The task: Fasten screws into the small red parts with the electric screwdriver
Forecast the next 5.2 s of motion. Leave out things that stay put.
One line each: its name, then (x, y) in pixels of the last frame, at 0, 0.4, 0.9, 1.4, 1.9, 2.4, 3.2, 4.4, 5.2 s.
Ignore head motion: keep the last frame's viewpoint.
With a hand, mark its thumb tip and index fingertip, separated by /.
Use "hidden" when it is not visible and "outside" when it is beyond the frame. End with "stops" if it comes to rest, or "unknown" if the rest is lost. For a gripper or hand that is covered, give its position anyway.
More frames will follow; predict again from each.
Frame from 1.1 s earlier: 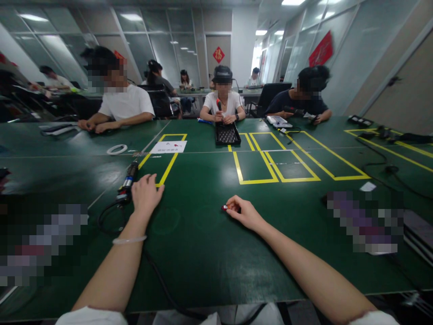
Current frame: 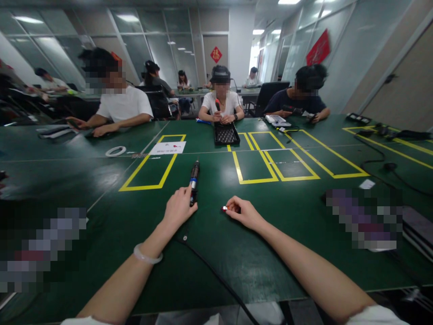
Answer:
black and blue corded electric screwdriver: (194, 181) (227, 189) (227, 190) (219, 186) (157, 176) (139, 176) stops
small red part: (225, 209) (227, 210) (222, 211) (213, 205) hidden hidden (219, 219) (222, 214) (223, 213)
left hand: (195, 202)/(192, 188) (219, 219)/(224, 199) (224, 216)/(224, 197) (215, 206)/(214, 190) (158, 189)/(150, 182) (140, 190)/(131, 192) (219, 221)/(224, 209) (221, 216)/(221, 215) (221, 217)/(222, 215)
right hand: (226, 212)/(227, 209) (225, 216)/(228, 212) (224, 213)/(225, 213) (228, 211)/(226, 206) (229, 211)/(226, 206) (228, 212)/(225, 206) (221, 223)/(220, 219) (223, 220)/(223, 213) (224, 219)/(222, 214)

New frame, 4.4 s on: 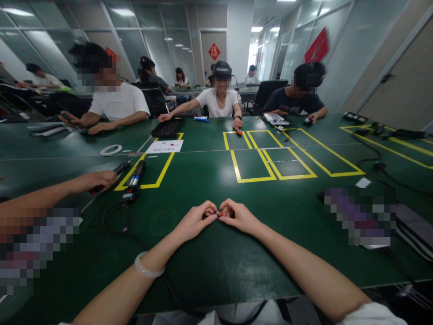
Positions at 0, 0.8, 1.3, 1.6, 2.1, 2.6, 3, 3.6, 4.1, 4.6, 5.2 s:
black and blue corded electric screwdriver: (137, 177) (137, 177) (137, 177) (137, 177) (137, 177) (137, 177) (137, 177) (135, 176) (133, 179) (160, 178) (218, 187)
left hand: (218, 215)/(218, 214) (218, 217)/(219, 214) (217, 217)/(222, 215) (217, 217)/(221, 209) (217, 216)/(221, 207) (219, 217)/(219, 217) (218, 216)/(218, 213) (149, 187)/(137, 180) (140, 190)/(129, 187) (164, 193)/(156, 185) (214, 213)/(213, 195)

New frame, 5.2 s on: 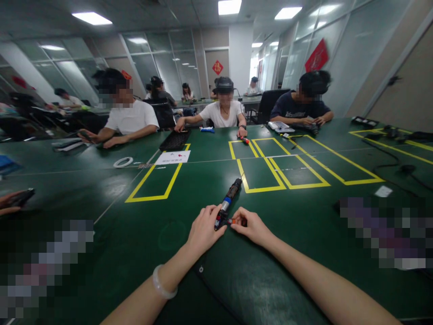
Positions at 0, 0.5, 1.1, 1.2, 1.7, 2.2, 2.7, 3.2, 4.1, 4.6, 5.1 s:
black and blue corded electric screwdriver: (228, 200) (230, 201) (229, 200) (227, 199) (168, 187) (146, 191) (149, 193) stops
small red part: (231, 221) (228, 223) (226, 222) (222, 222) (179, 212) (144, 204) (195, 201) (229, 229) stops
left hand: (224, 226)/(222, 206) (227, 230)/(227, 208) (225, 225)/(226, 206) (222, 223)/(223, 204) (167, 202)/(161, 193) (147, 206)/(138, 201) (192, 204)/(194, 201) (227, 233)/(233, 216) (229, 233)/(231, 225) (228, 230)/(228, 226) (227, 232)/(229, 229)
right hand: (232, 227)/(234, 224) (229, 228)/(231, 223) (233, 225)/(231, 225) (234, 225)/(232, 225) (235, 225)/(234, 227) (235, 226)/(233, 227) (234, 227)/(232, 227) (230, 236)/(228, 231) (231, 228)/(232, 229) (231, 233)/(230, 227) (230, 234)/(231, 229)

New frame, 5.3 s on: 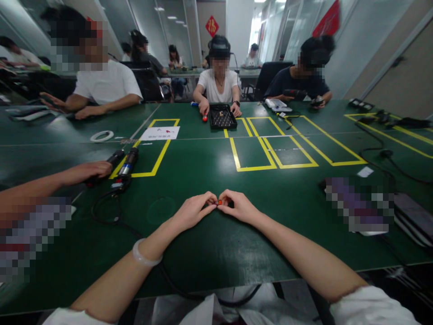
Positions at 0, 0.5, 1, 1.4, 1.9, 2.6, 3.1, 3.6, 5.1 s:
black and blue corded electric screwdriver: (127, 168) (127, 168) (125, 167) (138, 168) (195, 173) (219, 179) (219, 179) (219, 179) (128, 163)
left hand: (216, 206)/(218, 204) (172, 178)/(169, 171) (134, 182)/(119, 177) (148, 183)/(136, 176) (197, 194)/(194, 177) (213, 206)/(215, 186) (216, 206)/(216, 186) (219, 201)/(217, 182) (142, 174)/(127, 170)
right hand: (219, 208)/(219, 205) (221, 207)/(221, 204) (221, 204)/(222, 201) (221, 203)/(222, 200) (220, 204)/(221, 200) (222, 203)/(224, 200) (221, 203)/(220, 201) (224, 198)/(221, 199) (226, 198)/(224, 200)

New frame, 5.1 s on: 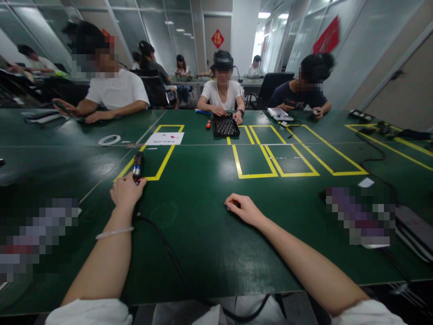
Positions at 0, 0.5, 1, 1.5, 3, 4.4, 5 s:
black and blue corded electric screwdriver: (137, 168) (138, 167) (139, 169) (139, 169) (139, 169) (182, 172) (228, 188)
small red part: hidden hidden (136, 178) (210, 197) (222, 206) (222, 205) (225, 207)
left hand: (147, 178)/(133, 174) (145, 179)/(134, 173) (142, 177)/(136, 178) (209, 200)/(213, 188) (219, 207)/(220, 205) (185, 192)/(178, 180) (219, 214)/(222, 193)
right hand: (228, 205)/(226, 207) (228, 205)/(226, 206) (228, 205)/(225, 206) (226, 208)/(222, 200) (223, 211)/(223, 206) stops

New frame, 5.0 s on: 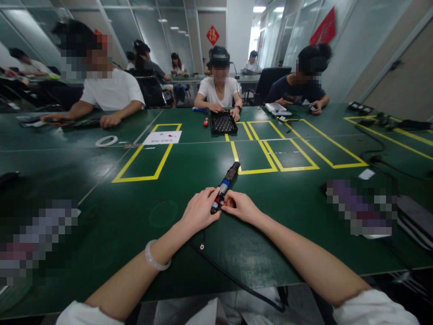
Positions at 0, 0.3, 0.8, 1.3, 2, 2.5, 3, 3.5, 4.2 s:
black and blue corded electric screwdriver: (226, 183) (226, 184) (226, 184) (201, 172) (134, 169) stops
small red part: (225, 203) (222, 204) (207, 196) (195, 189) hidden hidden (220, 204) stops
left hand: (218, 210)/(221, 190) (220, 210)/(222, 190) (222, 205)/(222, 187) (197, 190)/(193, 176) (139, 181)/(126, 176) (144, 175)/(140, 175) (218, 206)/(222, 199) (219, 209)/(221, 205) (220, 206)/(221, 203)
right hand: (223, 209)/(227, 205) (223, 208)/(225, 205) (223, 205)/(222, 205) (225, 205)/(223, 204) (225, 206)/(223, 207) (225, 207)/(223, 207) (222, 212)/(218, 204) (222, 208)/(222, 205) (222, 208)/(223, 201)

